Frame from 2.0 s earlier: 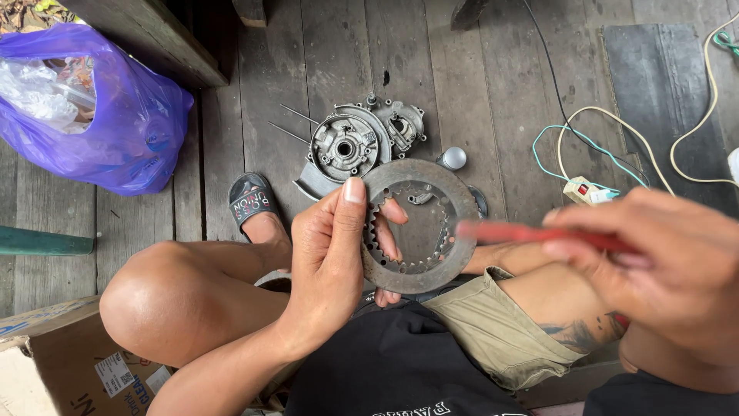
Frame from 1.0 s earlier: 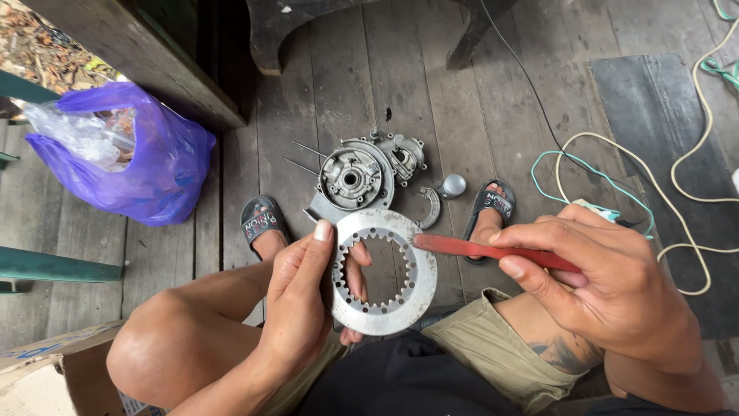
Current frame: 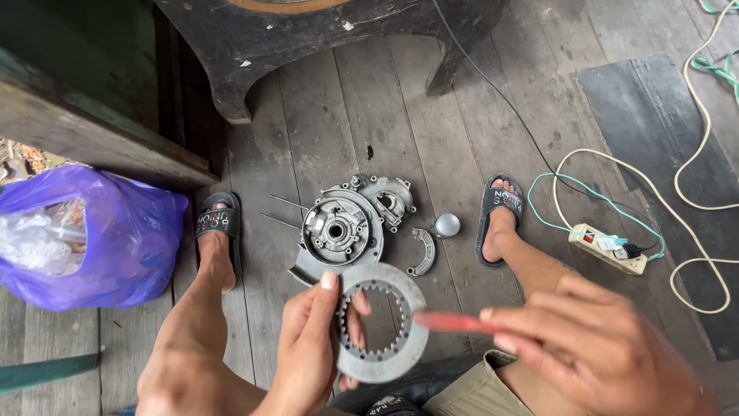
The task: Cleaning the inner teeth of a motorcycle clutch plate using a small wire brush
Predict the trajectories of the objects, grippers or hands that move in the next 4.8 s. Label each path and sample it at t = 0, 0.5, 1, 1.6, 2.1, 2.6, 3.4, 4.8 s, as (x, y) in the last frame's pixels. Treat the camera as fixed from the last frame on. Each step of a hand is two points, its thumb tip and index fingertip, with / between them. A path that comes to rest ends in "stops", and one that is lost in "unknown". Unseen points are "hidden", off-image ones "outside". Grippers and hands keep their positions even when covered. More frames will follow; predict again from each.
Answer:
toothed metal clutch plate: (376, 322) (384, 333) (376, 323) (372, 322) (364, 316) (369, 321) (360, 317) (398, 366)
small red wire brush: (491, 327) (509, 323) (485, 357) (482, 350) (470, 346) (483, 302) (461, 357) (440, 339)
left hand: (323, 277)/(364, 310) (326, 290)/(370, 320) (316, 283)/(366, 312) (311, 280)/(361, 308) (303, 278)/(352, 302) (311, 278)/(359, 308) (301, 275)/(350, 303) (356, 300)/(393, 357)
right hand: (508, 346)/(488, 314) (525, 333)/(509, 306) (504, 368)/(486, 339) (505, 363)/(495, 337) (491, 365)/(473, 337) (502, 319)/(489, 294) (485, 371)/(463, 344) (453, 354)/(434, 337)

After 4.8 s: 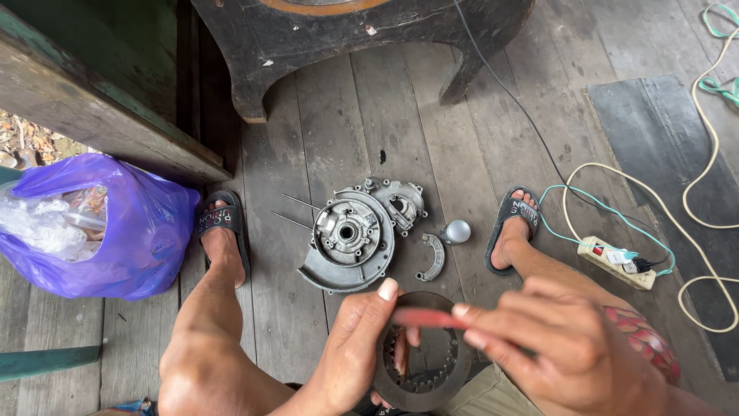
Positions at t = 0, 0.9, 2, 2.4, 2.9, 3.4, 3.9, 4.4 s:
toothed metal clutch plate: (420, 351) (410, 344) (372, 301) (376, 303) (405, 329) (380, 309) (379, 305) (373, 303)
small red wire brush: (464, 324) (478, 300) (491, 294) (477, 343) (481, 298) (480, 309) (492, 299) (480, 320)
left hand: (380, 286)/(415, 343) (392, 294)/(397, 335) (304, 253)/(358, 292) (312, 254)/(361, 292) (352, 266)/(389, 319) (319, 258)/(366, 301) (318, 256)/(364, 297) (314, 254)/(359, 293)
right hand: (476, 339)/(459, 321) (494, 315)/(477, 291) (508, 311)/(495, 283) (499, 352)/(480, 331) (500, 312)/(487, 290) (497, 327)/(481, 299) (511, 315)/(498, 287) (495, 338)/(479, 309)

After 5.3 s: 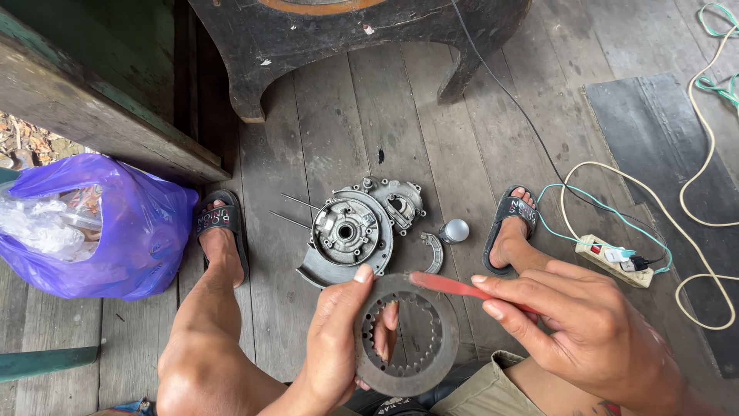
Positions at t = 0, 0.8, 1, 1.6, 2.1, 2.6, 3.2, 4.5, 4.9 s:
toothed metal clutch plate: (403, 335) (406, 329) (372, 299) (392, 311) (366, 286) (409, 327) (362, 285) (377, 302) (387, 309)
small red wire brush: (479, 294) (482, 282) (482, 291) (484, 286) (475, 307) (479, 283) (468, 319) (505, 296) (484, 294)
left hand: (359, 270)/(391, 326) (355, 267)/(391, 318) (315, 248)/(358, 287) (342, 254)/(379, 306) (307, 243)/(352, 275) (367, 266)/(399, 319) (301, 246)/(346, 275) (312, 262)/(359, 295) (332, 261)/(375, 301)
right hand: (494, 308)/(484, 288) (492, 295)/(485, 279) (496, 309)/(485, 286) (497, 302)/(489, 279) (483, 325)/(472, 297) (491, 299)/(483, 276) (481, 342)/(468, 312) (518, 312)/(514, 284) (496, 312)/(485, 288)

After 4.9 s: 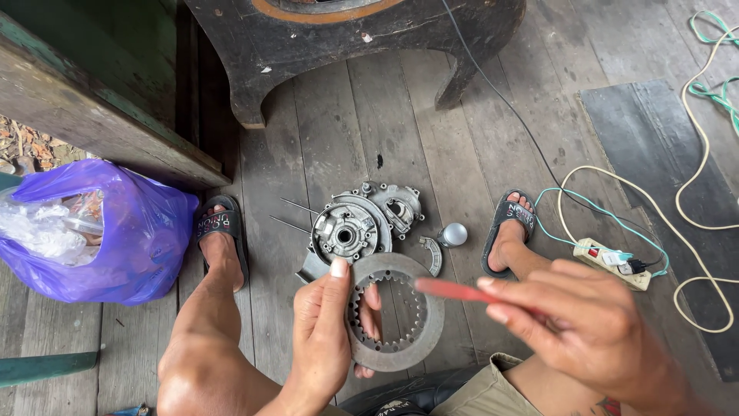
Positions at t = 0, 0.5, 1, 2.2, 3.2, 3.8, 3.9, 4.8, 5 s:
toothed metal clutch plate: (388, 312) (373, 293) (369, 291) (365, 292) (369, 296) (369, 295) (370, 293) (375, 297) (369, 290)
small red wire brush: (484, 296) (472, 326) (468, 330) (474, 318) (482, 300) (475, 315) (473, 319) (471, 312) (481, 298)
left hand: (334, 265)/(376, 304) (310, 254)/(356, 284) (308, 251)/(354, 282) (304, 252)/(351, 284) (309, 255)/(355, 286) (310, 256)/(357, 287) (310, 253)/(357, 285) (319, 255)/(364, 289) (308, 251)/(356, 282)
right hand: (496, 314)/(485, 290) (484, 342)/(471, 320) (478, 344)/(464, 322) (486, 336)/(474, 312) (489, 317)/(480, 293) (484, 334)/(471, 308) (486, 336)/(474, 312) (481, 327)/(470, 303) (489, 313)/(477, 287)

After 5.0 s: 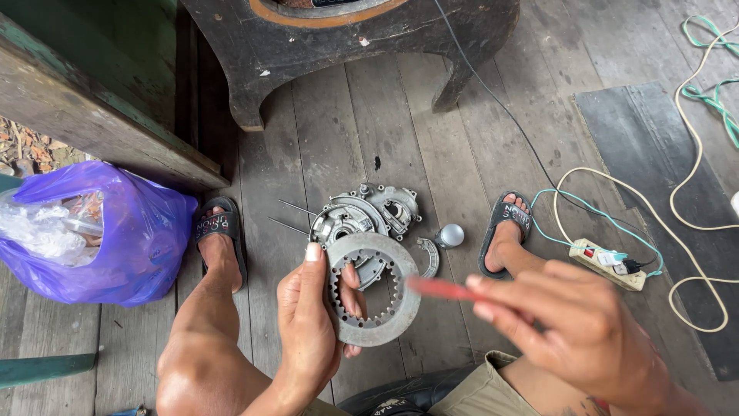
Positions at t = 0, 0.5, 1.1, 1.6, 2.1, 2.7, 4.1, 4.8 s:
toothed metal clutch plate: (366, 289) (409, 319) (382, 297) (364, 284) (390, 302) (405, 321) (374, 296) (371, 290)
small red wire brush: (476, 297) (478, 280) (479, 287) (461, 328) (479, 280) (473, 289) (470, 315) (482, 278)
left hand: (305, 251)/(353, 281) (367, 267)/(395, 314) (327, 256)/(370, 292) (301, 250)/(352, 277) (338, 256)/(380, 295) (359, 270)/(391, 315) (316, 257)/(362, 288) (313, 252)/(358, 283)
right hand: (484, 311)/(472, 286) (482, 296)/(476, 275) (489, 300)/(481, 282) (469, 343)/(458, 322) (488, 295)/(483, 276) (485, 304)/(474, 280) (481, 332)/(469, 309) (491, 292)/(484, 275)

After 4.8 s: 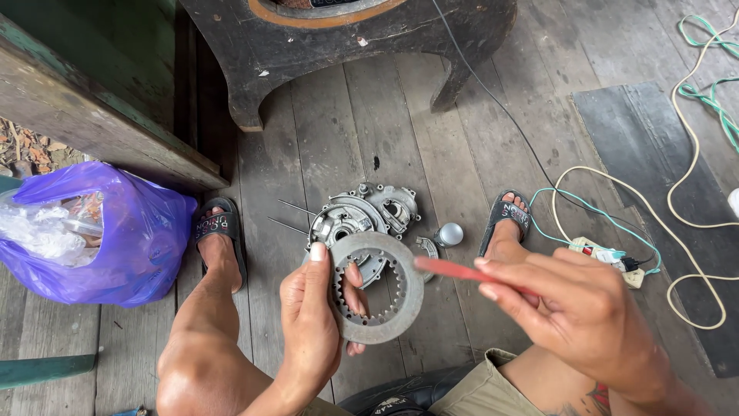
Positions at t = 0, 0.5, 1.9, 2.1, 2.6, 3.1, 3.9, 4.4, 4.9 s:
small red wire brush: (480, 276) (458, 330) (461, 325) (455, 322) (455, 329) (464, 316) (464, 315) (475, 308) (475, 305)
right hand: (489, 290)/(482, 272) (466, 343)/(455, 322) (471, 337)/(459, 317) (467, 339)/(455, 316) (464, 344)/(452, 323) (471, 334)/(461, 312) (470, 331)/(461, 306) (477, 329)/(470, 298) (490, 323)/(485, 304)

